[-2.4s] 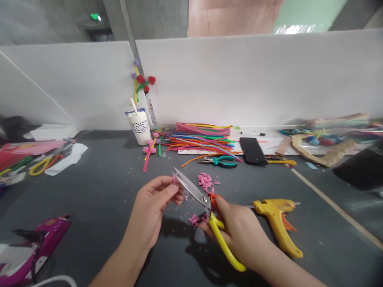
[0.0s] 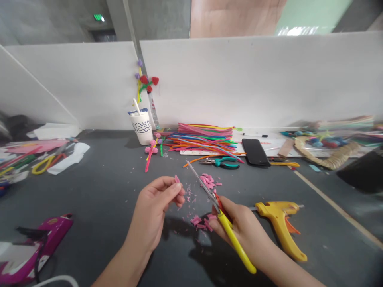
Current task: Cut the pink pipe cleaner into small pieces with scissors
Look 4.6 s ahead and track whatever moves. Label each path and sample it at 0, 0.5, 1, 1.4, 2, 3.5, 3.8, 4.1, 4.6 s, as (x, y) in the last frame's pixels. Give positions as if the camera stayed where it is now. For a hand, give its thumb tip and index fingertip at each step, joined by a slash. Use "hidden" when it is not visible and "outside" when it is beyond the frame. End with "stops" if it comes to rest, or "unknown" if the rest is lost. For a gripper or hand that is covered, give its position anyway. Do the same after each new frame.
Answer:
yellow and red handled scissors: (215, 203) (230, 191) (232, 172) (238, 170) (231, 177) (216, 199) (210, 200) (205, 204) (205, 204)
small pink pipe cleaner piece: (177, 180) (208, 209) (224, 189) (223, 183) hidden hidden hidden hidden hidden
small pink pipe cleaner piece: hidden hidden hidden hidden hidden (185, 184) (178, 180) (174, 177) (172, 176)
left hand: (180, 184)/(181, 186) (212, 212)/(211, 217) (205, 207)/(203, 218) (196, 205)/(201, 204) (209, 208)/(212, 214) (188, 187)/(189, 189) (180, 182)/(180, 183) (177, 181)/(180, 181) (174, 181)/(178, 180)
right hand: (207, 217)/(220, 222) (217, 211)/(213, 209) (225, 190)/(232, 197) (226, 185)/(232, 191) (221, 193)/(229, 199) (213, 221)/(222, 216) (211, 221)/(220, 221) (209, 223)/(216, 218) (209, 223)/(214, 213)

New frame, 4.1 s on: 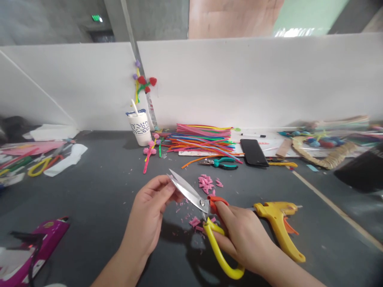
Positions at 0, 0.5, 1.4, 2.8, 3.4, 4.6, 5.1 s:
yellow and red handled scissors: (203, 205) (204, 205) (203, 205) (221, 191) (203, 202) (204, 205) (204, 205)
small pink pipe cleaner piece: (172, 179) (169, 178) (170, 178) (208, 209) (172, 178) stops
left hand: (175, 183)/(178, 182) (172, 182)/(176, 181) (171, 181)/(176, 182) (212, 213)/(211, 216) (177, 184)/(179, 184) stops
right hand: (208, 225)/(215, 219) (207, 225)/(212, 215) (208, 226)/(215, 220) (214, 211)/(219, 216) (205, 222)/(212, 215) stops

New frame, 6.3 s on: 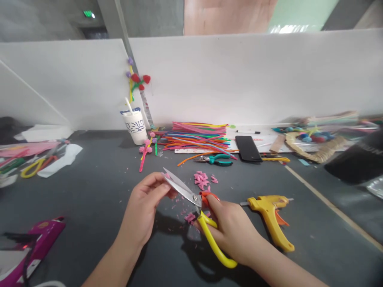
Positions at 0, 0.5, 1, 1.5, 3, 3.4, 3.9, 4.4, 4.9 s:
yellow and red handled scissors: (196, 200) (197, 201) (197, 201) (213, 186) (198, 200) (197, 200) (198, 201) (198, 201) (207, 201)
small pink pipe cleaner piece: (168, 176) (164, 175) (164, 175) (190, 194) (165, 174) (164, 174) (164, 174) (164, 174) (169, 177)
left hand: (170, 183)/(173, 183) (169, 183)/(172, 180) (169, 183)/(172, 181) (193, 196)/(196, 203) (168, 181)/(172, 179) (168, 180)/(172, 179) (167, 180)/(172, 179) (166, 180)/(171, 179) (171, 181)/(175, 186)
right hand: (196, 219)/(206, 214) (197, 220)/(206, 212) (198, 219)/(208, 215) (205, 203)/(205, 204) (196, 221)/(206, 210) (195, 221)/(207, 209) (196, 218)/(206, 212) (198, 218)/(210, 217) (198, 216)/(213, 219)

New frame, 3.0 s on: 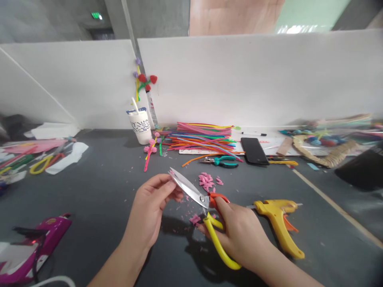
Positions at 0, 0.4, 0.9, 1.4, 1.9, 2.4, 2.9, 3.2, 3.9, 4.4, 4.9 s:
yellow and red handled scissors: (204, 202) (203, 202) (204, 203) (203, 203) (213, 204) (226, 190) (222, 195) (211, 199) (203, 203) stops
small pink pipe cleaner piece: (172, 175) (172, 175) (171, 174) (171, 174) (176, 177) (215, 218) (215, 221) (185, 183) (172, 176) stops
left hand: (175, 182)/(179, 179) (175, 181)/(179, 179) (175, 181)/(179, 180) (174, 180)/(178, 180) (178, 182)/(182, 187) (218, 218)/(218, 230) (217, 221)/(217, 222) (189, 188)/(188, 192) (175, 182)/(179, 182) stops
right hand: (202, 223)/(212, 212) (201, 223)/(213, 212) (202, 220)/(212, 214) (204, 220)/(216, 219) (205, 218)/(220, 222) (216, 211)/(217, 215) (216, 211)/(221, 217) (209, 216)/(217, 213) (203, 221)/(212, 213) (203, 221)/(213, 214) (206, 221)/(217, 220)

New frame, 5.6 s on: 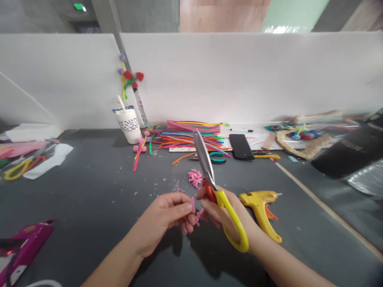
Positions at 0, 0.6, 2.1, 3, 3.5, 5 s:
yellow and red handled scissors: (211, 183) (210, 185) (192, 201) (191, 200) (193, 200) (208, 163)
small pink pipe cleaner piece: (193, 204) (201, 214) (157, 175) (156, 175) (156, 174) hidden
left hand: (194, 204)/(195, 214) (200, 209)/(203, 220) (159, 179)/(164, 179) (160, 179)/(164, 179) (158, 179)/(161, 181) (177, 192)/(175, 202)
right hand: (201, 203)/(201, 202) (200, 204)/(206, 213) (188, 218)/(200, 210) (186, 218)/(202, 216) (190, 216)/(207, 219) (200, 176)/(200, 174)

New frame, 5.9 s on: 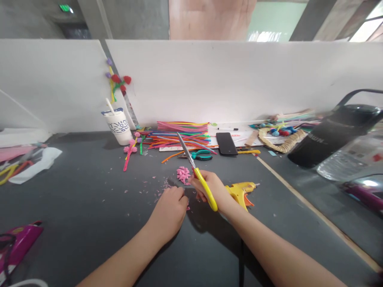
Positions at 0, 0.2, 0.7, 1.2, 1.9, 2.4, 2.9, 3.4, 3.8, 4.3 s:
yellow and red handled scissors: (194, 166) (191, 169) (190, 184) (188, 176) (192, 179) (186, 185) (181, 184) (179, 192) stops
small pink pipe cleaner piece: hidden hidden (179, 197) (179, 196) (179, 197) (179, 199) (151, 174) (146, 173) stops
left hand: (190, 203)/(189, 210) (182, 195)/(185, 201) (182, 198)/(184, 200) (175, 194)/(180, 201) (177, 195)/(179, 205) (178, 200)/(180, 202) (153, 178)/(154, 178) (150, 175)/(154, 175) (150, 176)/(151, 175) (148, 176)/(149, 175)
right hand: (190, 180)/(194, 184) (188, 184)/(191, 188) (183, 198)/(186, 198) (180, 191)/(186, 196) (183, 195)/(187, 196) (180, 200)/(184, 201) (179, 197)/(187, 197) (179, 209)/(187, 206) (184, 205)/(189, 200) (183, 207)/(188, 198)

